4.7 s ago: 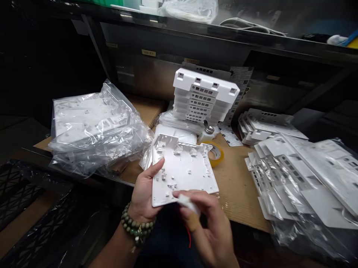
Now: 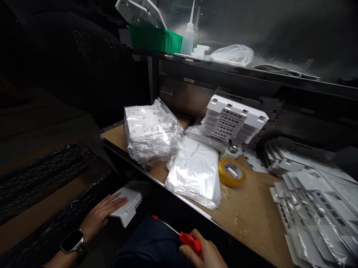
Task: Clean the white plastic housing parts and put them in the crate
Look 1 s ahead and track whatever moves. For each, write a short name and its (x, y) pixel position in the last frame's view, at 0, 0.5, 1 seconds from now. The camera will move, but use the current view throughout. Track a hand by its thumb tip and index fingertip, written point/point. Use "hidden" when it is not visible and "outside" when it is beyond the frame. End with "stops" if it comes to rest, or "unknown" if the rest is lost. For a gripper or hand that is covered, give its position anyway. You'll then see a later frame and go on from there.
white plastic housing part: (130, 201) (160, 212) (208, 231)
right hand: (180, 251)/(188, 252) (178, 248)/(187, 241) (263, 256)/(239, 239)

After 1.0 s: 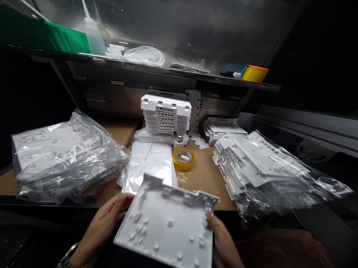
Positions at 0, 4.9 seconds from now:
right hand: (207, 213)/(194, 212) outside

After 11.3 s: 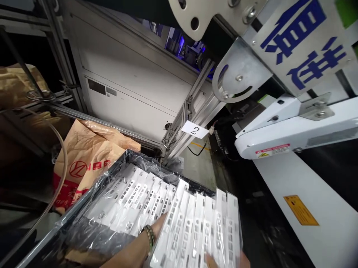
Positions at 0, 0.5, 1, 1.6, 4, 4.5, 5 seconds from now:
stack of bagged white housings: (199, 231) (187, 230) (178, 229) (178, 233) (172, 218) stops
row of bagged white housings: (131, 205) (131, 205) (131, 205) (131, 205) (122, 196) (132, 201) (126, 199)

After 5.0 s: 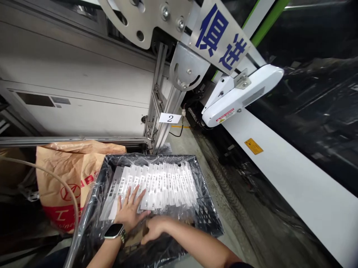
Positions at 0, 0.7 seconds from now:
left hand: (145, 208)/(143, 189) (143, 208)/(134, 192)
right hand: (142, 224)/(145, 221) (179, 170)/(183, 168)

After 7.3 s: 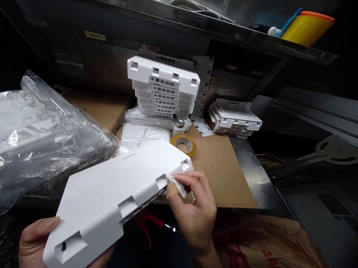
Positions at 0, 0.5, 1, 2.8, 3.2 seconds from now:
white plastic housing part: hidden (134, 189) (136, 182) (152, 191) (161, 189)
small white wiping cloth: (177, 185) (215, 192) (217, 193) (227, 175) (222, 175)
right hand: (175, 183)/(173, 179) (213, 188)/(213, 188) (217, 189)/(218, 187) (232, 172)/(223, 173) (224, 174)/(217, 176)

